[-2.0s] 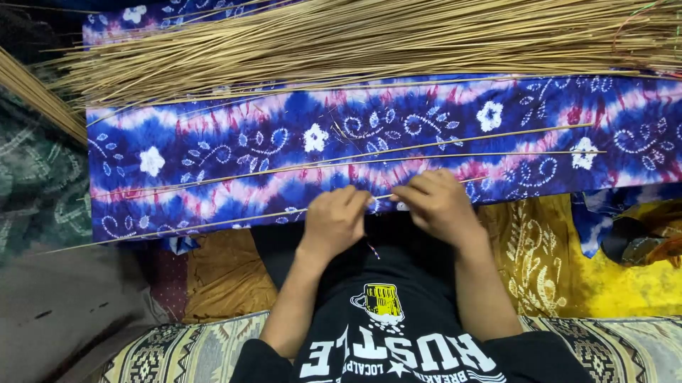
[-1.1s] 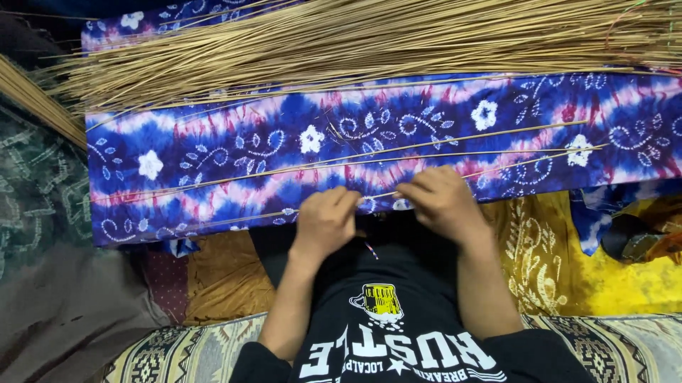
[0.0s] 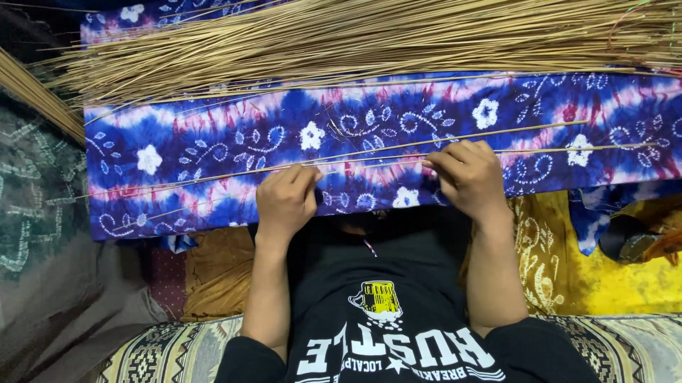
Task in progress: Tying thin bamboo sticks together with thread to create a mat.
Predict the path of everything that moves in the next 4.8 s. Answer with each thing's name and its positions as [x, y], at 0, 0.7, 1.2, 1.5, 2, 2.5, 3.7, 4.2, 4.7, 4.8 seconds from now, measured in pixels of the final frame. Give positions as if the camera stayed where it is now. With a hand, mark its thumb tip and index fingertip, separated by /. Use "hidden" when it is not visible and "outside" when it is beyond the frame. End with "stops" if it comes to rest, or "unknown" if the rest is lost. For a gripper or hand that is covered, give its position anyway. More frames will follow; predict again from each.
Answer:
thin bamboo stick: [389, 157] [368, 115] [368, 113] [371, 114] [369, 115] [365, 118] [368, 104] [370, 105] [376, 108] [381, 113]
left hand: [315, 175]/[316, 179] [328, 126]/[333, 126] [326, 123]/[319, 126] [329, 124]/[315, 126] [330, 124]/[322, 123] [337, 125]/[333, 124] [323, 117]/[317, 120] [321, 117]/[313, 121] [331, 123]/[325, 125] [341, 130]/[332, 131]
right hand: [435, 163]/[429, 163] [375, 113]/[376, 113] [383, 110]/[387, 109] [393, 114]/[390, 111] [387, 115]/[392, 116] [380, 119]/[387, 120] [400, 105]/[404, 104] [408, 106]/[410, 107] [410, 110]/[414, 110] [398, 119]/[400, 118]

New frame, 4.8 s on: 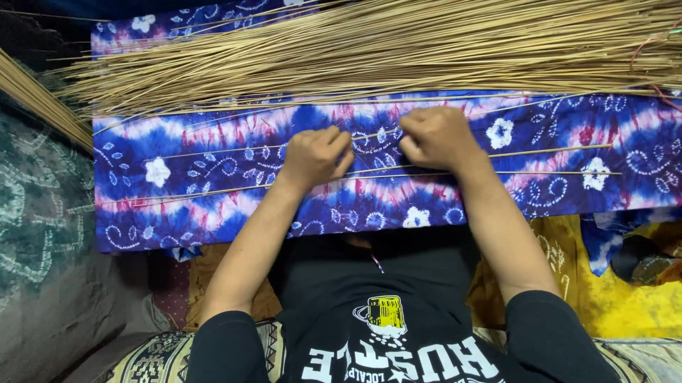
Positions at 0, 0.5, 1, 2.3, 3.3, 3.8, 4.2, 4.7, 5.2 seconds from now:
thin bamboo stick: [392, 131] [401, 97] [401, 105] [409, 99] [413, 98] [419, 117] [405, 99] [393, 100] [386, 101]
left hand: [351, 146]/[342, 148] [353, 111]/[344, 111] [347, 116]/[339, 121] [325, 106]/[322, 109] [332, 115]/[325, 121] [354, 128]/[345, 134] [339, 120]/[332, 126] [338, 119]/[328, 124] [343, 115]/[335, 121]
right hand: [409, 136]/[412, 135] [377, 108]/[383, 103] [379, 111]/[382, 106] [406, 100]/[416, 102] [416, 106]/[423, 106] [378, 131]/[384, 127] [399, 115]/[404, 113] [403, 110]/[409, 109] [384, 122]/[393, 118]

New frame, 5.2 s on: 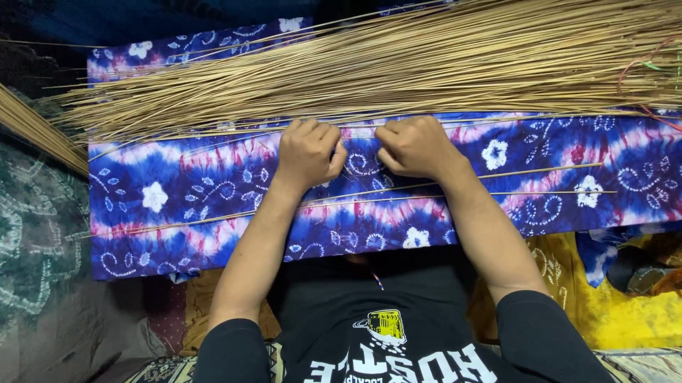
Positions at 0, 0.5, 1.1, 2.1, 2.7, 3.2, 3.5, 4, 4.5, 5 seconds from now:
thin bamboo stick: [384, 126] [367, 125] [347, 127] [316, 145] [287, 150] [272, 152] [265, 150] [257, 151] [247, 150] [242, 150]
left hand: [341, 141]/[333, 146] [317, 138]/[310, 142] [312, 139]/[305, 145] [335, 153]/[329, 154] [344, 155]/[338, 157] [335, 158]/[327, 160] [330, 154]/[323, 156] [341, 158]/[333, 162] [338, 159]/[329, 164] [327, 155]/[318, 158]
right hand: [381, 146]/[391, 142] [394, 133]/[400, 134] [401, 132]/[406, 134] [382, 149]/[390, 148] [386, 149]/[393, 146] [392, 147]/[402, 145] [397, 143]/[407, 141] [384, 151]/[394, 151] [384, 153]/[393, 153] [400, 143]/[410, 143]

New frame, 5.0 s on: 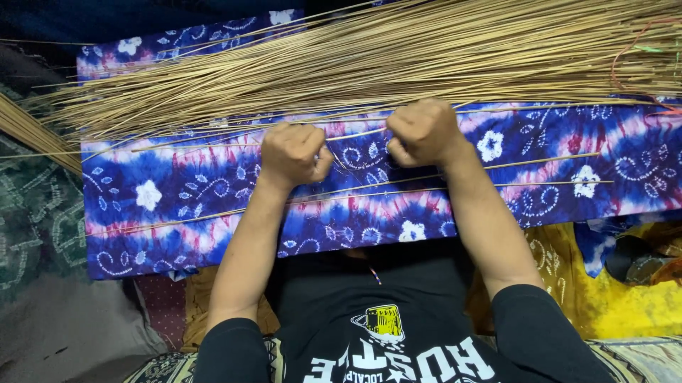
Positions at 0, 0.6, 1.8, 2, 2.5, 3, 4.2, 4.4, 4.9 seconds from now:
thin bamboo stick: [234, 145] [248, 94] [251, 83] [250, 82] [253, 81] [253, 82] [254, 78] [255, 80] [242, 63]
left hand: [321, 148]/[312, 151] [267, 88]/[264, 79] [241, 81]/[233, 66] [241, 81]/[216, 59] [240, 82]/[217, 61] [242, 83]/[221, 64] [244, 76]/[228, 69] [242, 81]/[238, 77] [214, 76]/[199, 83]
right hand: [394, 135]/[405, 134] [455, 60]/[451, 56] [450, 51]/[489, 10] [455, 46]/[495, 8] [459, 47]/[499, 10] [454, 49]/[483, 14] [475, 41]/[491, 24] [455, 46]/[471, 33] [473, 37]/[484, 32]

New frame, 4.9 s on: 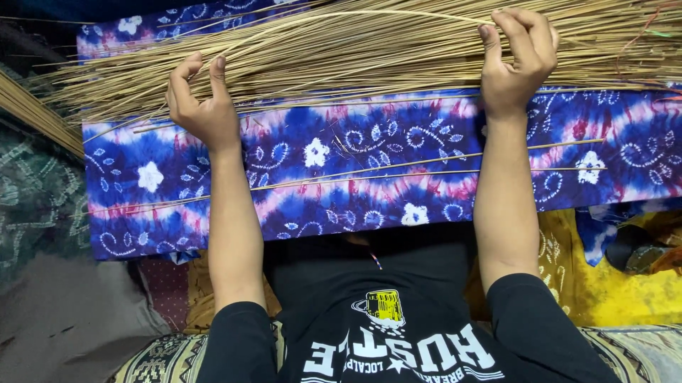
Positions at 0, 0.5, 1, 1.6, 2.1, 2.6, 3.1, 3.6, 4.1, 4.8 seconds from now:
thin bamboo stick: [245, 44] [241, 35] [264, 72] [292, 97] [294, 99] [294, 100] [283, 84] [247, 57] [227, 80] [224, 75]
left hand: [217, 57]/[202, 65] [213, 59]/[207, 60] [267, 73]/[260, 71] [316, 91]/[328, 92] [327, 89]/[338, 90] [319, 95]/[332, 96] [268, 78]/[286, 77] [168, 68]/[173, 57] [306, 80]/[316, 83] [253, 65]/[267, 68]
right hand: [481, 19]/[493, 14] [490, 20]/[494, 20] [478, 28]/[480, 21] [397, 80]/[387, 84] [390, 79]/[381, 87] [399, 83]/[381, 93] [397, 73]/[386, 75] [450, 40]/[448, 40] [390, 90]/[379, 94] [410, 72]/[411, 76]

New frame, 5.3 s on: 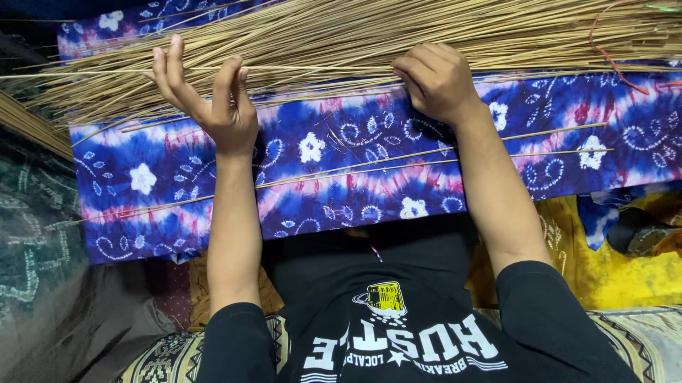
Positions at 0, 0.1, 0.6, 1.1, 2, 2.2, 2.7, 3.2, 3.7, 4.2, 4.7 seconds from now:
thin bamboo stick: [208, 69] [212, 70] [251, 80] [287, 73] [305, 61] [314, 44] [333, 33] [347, 31] [344, 33] [303, 76] [327, 154]
left hand: [233, 61]/[238, 55] [243, 65]/[243, 58] [259, 72]/[271, 64] [291, 71]/[295, 69] [252, 66]/[263, 55] [219, 52]/[224, 46] [201, 53]/[200, 46] [172, 60]/[128, 54] [157, 67]/[125, 60] [104, 97]/[74, 101] [90, 191]/[80, 195]
right hand: [397, 65]/[397, 66] [420, 56]/[406, 57] [429, 27]/[430, 30] [468, 44]/[453, 14] [467, 34]/[451, 20] [491, 8]/[477, 4] [493, 4]/[482, 0] [479, 23]/[460, 5] [476, 29]/[454, 14] [428, 57]/[401, 55] [420, 138]/[413, 135]

